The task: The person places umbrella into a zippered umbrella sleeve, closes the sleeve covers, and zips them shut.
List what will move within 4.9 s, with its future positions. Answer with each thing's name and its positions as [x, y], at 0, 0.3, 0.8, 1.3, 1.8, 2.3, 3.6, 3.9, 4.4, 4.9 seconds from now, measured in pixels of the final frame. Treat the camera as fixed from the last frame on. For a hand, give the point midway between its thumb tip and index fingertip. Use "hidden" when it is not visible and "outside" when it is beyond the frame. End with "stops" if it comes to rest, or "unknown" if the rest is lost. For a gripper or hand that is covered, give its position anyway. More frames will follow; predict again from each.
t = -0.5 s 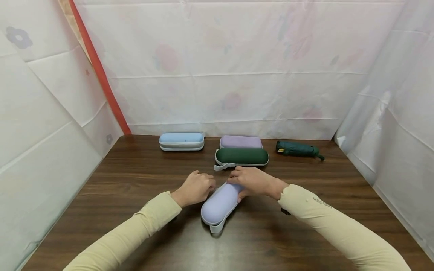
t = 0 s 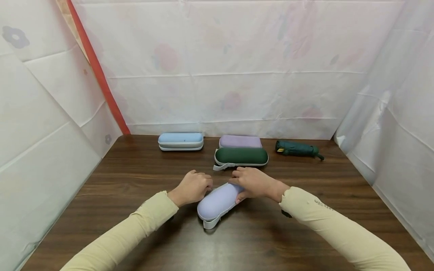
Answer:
lavender oval umbrella case: [224, 199] [224, 199] [227, 198] [231, 197] [237, 193] [237, 193] [239, 194] [238, 194] [239, 194] [241, 190]
left hand: [201, 189] [200, 189] [196, 189] [198, 187] [194, 188] [194, 193] [202, 205] [206, 205] [209, 191] [210, 187]
right hand: [227, 193] [227, 194] [229, 195] [232, 195] [238, 194] [237, 193] [237, 194] [237, 195] [254, 197] [255, 192]

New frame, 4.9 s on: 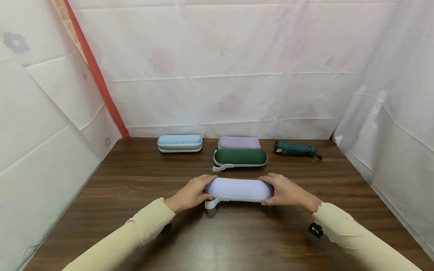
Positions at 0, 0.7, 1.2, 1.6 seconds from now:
lavender oval umbrella case: [239, 190] [244, 173] stops
left hand: [209, 187] [216, 172] [216, 173] [199, 155]
right hand: [254, 192] [257, 174] [258, 173] [268, 167]

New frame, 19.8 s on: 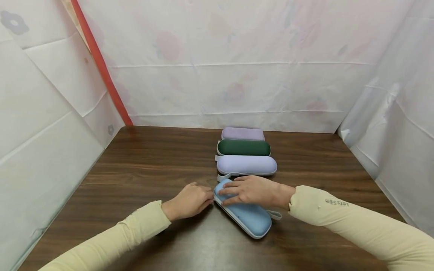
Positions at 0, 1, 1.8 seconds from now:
light blue umbrella case: [242, 209] [237, 212] [233, 215]
left hand: [205, 204] [213, 219] [208, 213]

